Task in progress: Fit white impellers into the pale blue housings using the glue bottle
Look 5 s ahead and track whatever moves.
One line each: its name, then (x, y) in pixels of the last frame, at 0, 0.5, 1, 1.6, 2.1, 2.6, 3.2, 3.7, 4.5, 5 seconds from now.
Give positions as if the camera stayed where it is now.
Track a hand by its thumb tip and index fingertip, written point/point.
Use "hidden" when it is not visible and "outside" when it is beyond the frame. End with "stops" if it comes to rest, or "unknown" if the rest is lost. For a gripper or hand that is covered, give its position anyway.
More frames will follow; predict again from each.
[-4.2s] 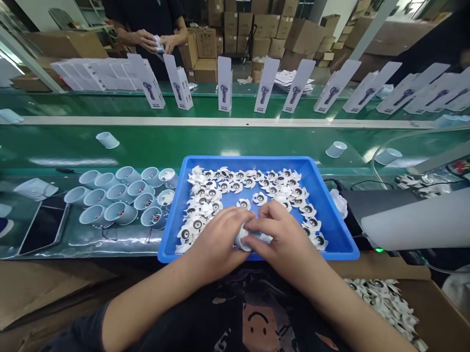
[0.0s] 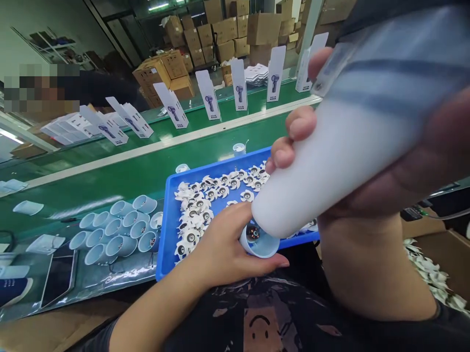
translucent white glue bottle: hidden hidden (357, 185) (357, 185) (357, 185) (357, 185) (357, 185) (357, 185) (353, 127) (342, 135)
pale blue housing: (259, 238) (250, 240) (164, 228) (135, 238) (165, 246) (172, 249) (139, 169) (154, 177) stops
pale blue housing: (145, 204) (145, 204) (145, 204) (145, 204) (145, 204) (145, 204) (145, 204) (144, 206) (254, 240) (259, 239)
white impeller: hidden hidden hidden (228, 208) (178, 221) (171, 246) (140, 167) (153, 175) stops
left hand: (294, 262)/(274, 222) (263, 267)/(256, 214) (193, 236)/(173, 208) (165, 246)/(153, 221) (188, 250)/(176, 221) (197, 250)/(187, 227) (158, 175)/(149, 165) (147, 204)/(138, 196) (279, 262)/(263, 223) (275, 260)/(266, 214)

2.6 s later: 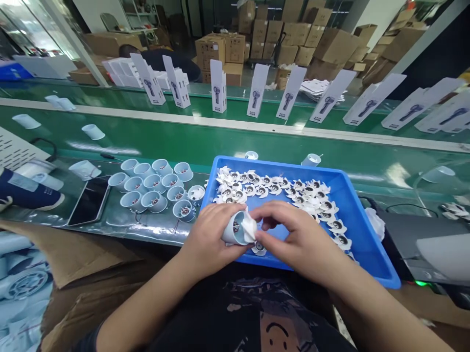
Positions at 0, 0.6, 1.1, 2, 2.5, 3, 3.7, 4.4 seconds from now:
translucent white glue bottle: (446, 254) (446, 254) (446, 254) outside outside outside stops
pale blue housing: (236, 229) (205, 136) (215, 150) stops
pale blue housing: (183, 171) (183, 171) (183, 171) (332, 258) (332, 259) (243, 207) (252, 213) (269, 230)
white impeller: (248, 228) (206, 135) (214, 146) stops
white impeller: hidden hidden hidden hidden hidden hidden (306, 199) (280, 227)
left hand: (248, 238)/(247, 213) (210, 148)/(204, 135) (188, 171)/(184, 160) (358, 292)/(350, 246) (346, 287)/(346, 237) (258, 216)/(248, 196) (258, 227)/(253, 198) (272, 237)/(277, 217)
right hand: (253, 234)/(247, 221) (334, 243)/(323, 232) unknown

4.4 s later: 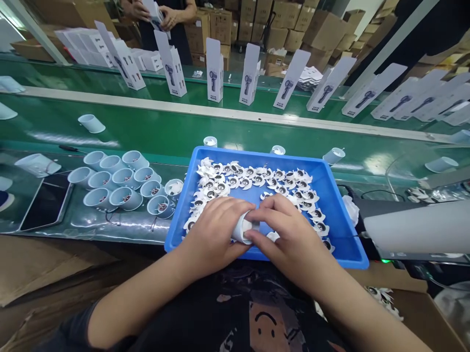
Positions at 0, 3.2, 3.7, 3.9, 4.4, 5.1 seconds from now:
translucent white glue bottle: (419, 228) outside outside outside outside outside
pale blue housing: (242, 227) (188, 148) stops
pale blue housing: (134, 159) (312, 261) (281, 233) (245, 213) (235, 216) (200, 201)
white impeller: (248, 227) (188, 144) stops
left hand: (250, 232)/(254, 211) (346, 285)/(331, 252) (293, 257)/(294, 211) (258, 229)/(252, 199) (250, 231)/(245, 203) (225, 213)/(207, 182)

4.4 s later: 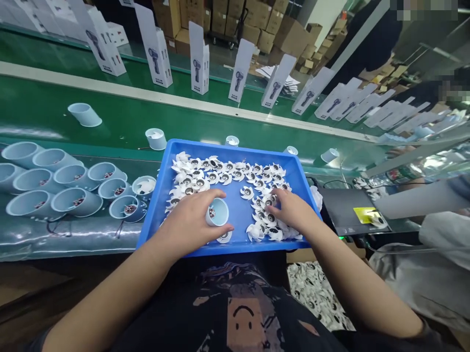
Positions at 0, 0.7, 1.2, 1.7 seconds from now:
pale blue housing: (217, 212) (183, 198) (200, 205) (226, 222)
white impeller: hidden hidden (236, 203) (247, 213)
left hand: (232, 225)/(227, 198) (206, 209)/(186, 177) (213, 219)/(210, 187) (239, 234)/(235, 207)
right hand: (268, 203)/(270, 197) (239, 218)/(230, 215) (236, 210)/(234, 206) (249, 219)/(240, 213)

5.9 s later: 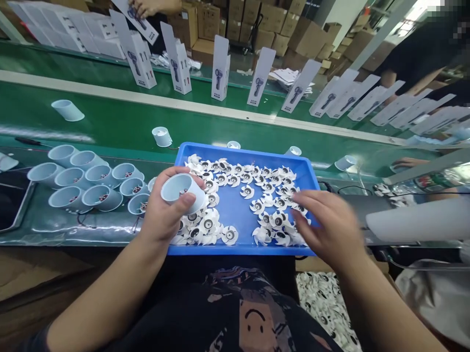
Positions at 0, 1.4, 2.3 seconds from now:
pale blue housing: (182, 193) (211, 209) (207, 239)
white impeller: hidden (262, 204) (210, 239)
left hand: (200, 193)/(185, 172) (227, 220)/(216, 192) (225, 232)/(225, 211)
right hand: (276, 206)/(276, 195) (255, 201)/(261, 199) (220, 227)/(213, 225)

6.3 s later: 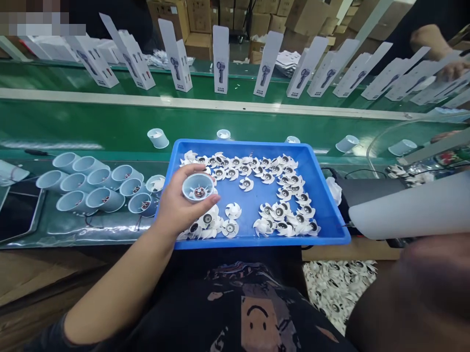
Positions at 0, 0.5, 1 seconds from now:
pale blue housing: (198, 189) (209, 192) (209, 199)
white impeller: (233, 211) (229, 211) (239, 200)
left hand: (216, 193)/(202, 170) (214, 202)/(206, 172) (218, 215)/(216, 181)

